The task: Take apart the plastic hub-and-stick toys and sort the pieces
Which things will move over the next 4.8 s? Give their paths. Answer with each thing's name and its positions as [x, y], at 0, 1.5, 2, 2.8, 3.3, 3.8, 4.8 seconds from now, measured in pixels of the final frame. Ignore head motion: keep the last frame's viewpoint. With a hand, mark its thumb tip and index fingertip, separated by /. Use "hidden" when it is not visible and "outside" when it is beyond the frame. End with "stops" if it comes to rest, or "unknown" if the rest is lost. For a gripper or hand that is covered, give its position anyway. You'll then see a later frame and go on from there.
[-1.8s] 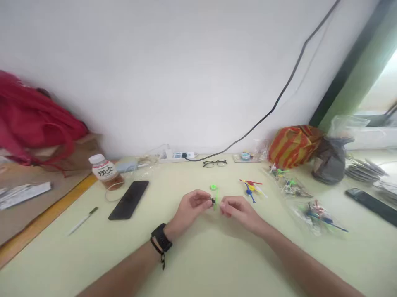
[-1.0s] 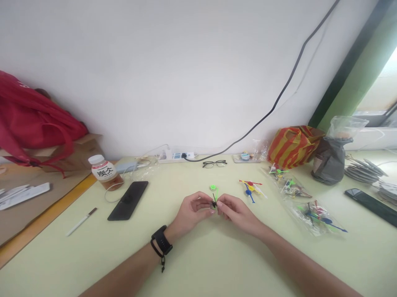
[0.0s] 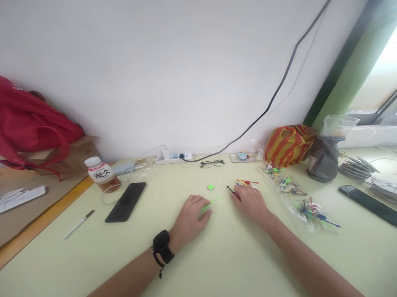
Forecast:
black plastic hub-and-stick toy: [234, 194] [241, 188] stops
green plastic hub: [210, 187] [210, 187] [210, 187] [210, 187] [212, 202] stops
green plastic arrow stick: [205, 209] hidden hidden hidden [202, 202] [210, 195] [214, 199]
left hand: [209, 211]/[213, 207] [199, 196]/[198, 202] [199, 197]/[200, 199] [197, 196]/[199, 197] [195, 198]/[197, 202] [200, 197]/[202, 197] [208, 210]/[217, 200]
right hand: [235, 194]/[238, 198] [224, 200]/[222, 203] [224, 203]/[223, 207] [223, 204]/[223, 207] [222, 205]/[220, 207] [218, 202]/[216, 197] [221, 198]/[223, 200]

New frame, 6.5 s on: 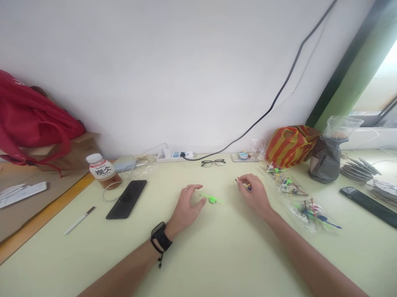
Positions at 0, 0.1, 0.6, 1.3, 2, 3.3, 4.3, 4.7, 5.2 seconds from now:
black plastic hub-and-stick toy: [242, 187] [242, 187] [242, 187] hidden hidden [218, 209] [214, 207] stops
green plastic hub: [212, 200] [212, 200] [212, 200] [215, 209] [213, 218] stops
green plastic arrow stick: [212, 200] [212, 200] [212, 200] [216, 208] [215, 221] [213, 214] stops
blue plastic hub-and-stick toy: [251, 188] [251, 188] [251, 188] [249, 188] [219, 212] stops
small clear plastic bag: [258, 150] [258, 150] [258, 150] [258, 150] [258, 150] [258, 150] [258, 149] [261, 147] [248, 157]
left hand: [203, 199]/[204, 189] [204, 200]/[205, 190] [203, 200]/[205, 190] [215, 217]/[219, 203] [217, 225]/[217, 193] [223, 230]/[225, 205] [234, 223]/[231, 210] [220, 173]/[221, 173] [198, 159]/[198, 146]
right hand: [238, 182]/[238, 184] [236, 183]/[235, 184] [225, 188]/[235, 207] [241, 185]/[243, 178] [214, 218]/[206, 205] [245, 176]/[245, 174] [249, 162]/[250, 157] [254, 156]/[256, 153] [244, 151]/[241, 144]

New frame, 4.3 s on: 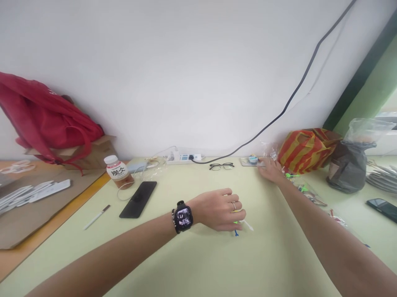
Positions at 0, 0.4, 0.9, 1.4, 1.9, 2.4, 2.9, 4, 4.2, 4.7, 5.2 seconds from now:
small clear plastic bag: [270, 153] [273, 151] [261, 163] [225, 179] [216, 178] [212, 161] [215, 169] [219, 168] [219, 167] [218, 168] [215, 167]
left hand: [244, 230]/[241, 216] [230, 178]/[231, 177] [208, 163]/[207, 149] [223, 176]/[220, 177] [212, 162]/[211, 168] [199, 152]/[198, 154] [196, 156]/[194, 156] [203, 164]/[204, 168] [203, 164]/[204, 168] [205, 164]/[207, 163] [205, 160]/[211, 156]
right hand: [259, 167]/[261, 161] [265, 160]/[268, 157] [255, 155]/[252, 148] [229, 163]/[227, 156] [225, 174]/[221, 160] [223, 176]/[222, 155] [234, 168]/[231, 155] [233, 164]/[234, 160] [234, 164]/[233, 161] [232, 158]/[230, 167] [229, 161]/[224, 164]

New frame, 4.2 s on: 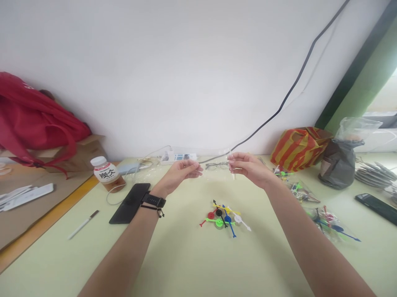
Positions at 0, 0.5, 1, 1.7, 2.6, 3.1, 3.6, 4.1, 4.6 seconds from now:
yellow plastic hub-and-stick toy: [228, 210] [228, 210] [228, 210] [228, 210] [228, 210] [228, 211] [229, 192] [226, 155] [222, 173]
small clear plastic bag: [216, 167] [215, 169] [212, 168] [207, 166] [210, 172] [206, 177] [207, 180] stops
left hand: [199, 164]/[200, 169] [201, 164]/[203, 163] [200, 161]/[207, 156] [192, 147]/[202, 144] [207, 187]/[207, 164] [200, 185]/[203, 171] [200, 186]/[206, 181] [199, 186]/[209, 180] [202, 189]/[211, 181]
right hand: [230, 164]/[230, 160] [228, 158]/[226, 167] [226, 161]/[220, 164] [236, 154]/[212, 165] [227, 163]/[227, 169] [223, 207]/[217, 208] [232, 186]/[231, 186] [233, 171]/[234, 168] [235, 170]/[231, 171]

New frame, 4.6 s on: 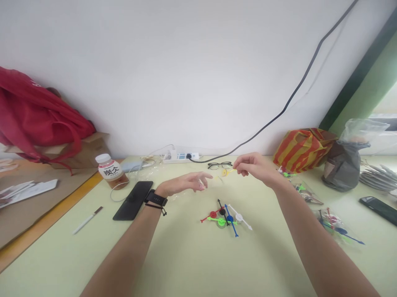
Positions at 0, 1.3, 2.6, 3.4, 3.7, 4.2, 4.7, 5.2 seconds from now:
black plastic hub-and-stick toy: [223, 211] [223, 211] [215, 182] [202, 186] [195, 176] [195, 171] [197, 174] [203, 175]
yellow plastic hub-and-stick toy: [226, 172] [199, 193] [204, 194] [196, 190] [195, 183] [193, 175] [194, 176] [199, 175]
red plastic hub-and-stick toy: [213, 214] [213, 214] [213, 214] [213, 214] [213, 214] [213, 214] [223, 173] [228, 159]
small clear plastic bag: [212, 178] [209, 184] [211, 186] [203, 182] [201, 178] [205, 172] [206, 177] [213, 169]
left hand: [206, 188]/[214, 180] [207, 185]/[217, 180] [212, 187]/[222, 183] [202, 166]/[215, 182] [197, 165]/[201, 172] [205, 176]/[202, 170] [207, 180]/[205, 174] [209, 184]/[210, 176]
right hand: [238, 169]/[235, 171] [220, 202]/[217, 202] [225, 178]/[223, 178] [228, 169]/[223, 166] [225, 198]/[222, 197] [222, 214]/[220, 211] [229, 173]/[228, 173] [238, 159]/[237, 161]

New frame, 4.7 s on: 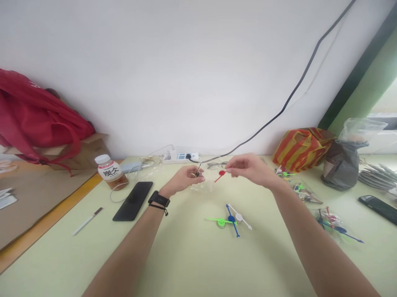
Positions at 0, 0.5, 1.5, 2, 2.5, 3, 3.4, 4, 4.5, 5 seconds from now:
black plastic hub-and-stick toy: [197, 174] [201, 175] [199, 173] [200, 166] [201, 171] [204, 175] [204, 175] [196, 168] [214, 183] [214, 184]
yellow plastic hub-and-stick toy: [193, 176] [198, 175] [194, 172] [197, 167] [197, 171] [200, 175] [201, 175] hidden hidden [213, 186]
red plastic hub-and-stick toy: [222, 173] [227, 159] [218, 173] [219, 157] [209, 178] [212, 182] [211, 183] [206, 174] [218, 188] hidden
blue plastic hub-and-stick toy: [231, 219] [231, 219] [231, 219] [232, 216] [230, 166] [232, 162] [217, 184] [212, 173] [217, 184] [218, 184]
white plastic hub-and-stick toy: [239, 217] [239, 217] [239, 217] [239, 217] [239, 217] [239, 217] [239, 217] [243, 217] [235, 187] [231, 160]
small clear plastic bag: [205, 177] [212, 169] [212, 168] [212, 155] [213, 168] [214, 172] [215, 173] [207, 168] [217, 182] [218, 182]
left hand: [206, 180]/[205, 174] [209, 184]/[209, 176] [208, 180]/[208, 174] [209, 173]/[208, 164] [209, 176]/[209, 171] [213, 181]/[212, 179] [213, 181]/[212, 177] [205, 174]/[206, 165] [216, 189]/[215, 177] [221, 194]/[220, 179]
right hand: [228, 172]/[227, 172] [237, 158]/[236, 160] [233, 183]/[232, 184] [228, 209]/[226, 208] [238, 161]/[238, 160] [238, 154]/[239, 156] [231, 157]/[233, 159] [235, 216]/[232, 213] [230, 176]/[226, 176] [237, 150]/[238, 151]

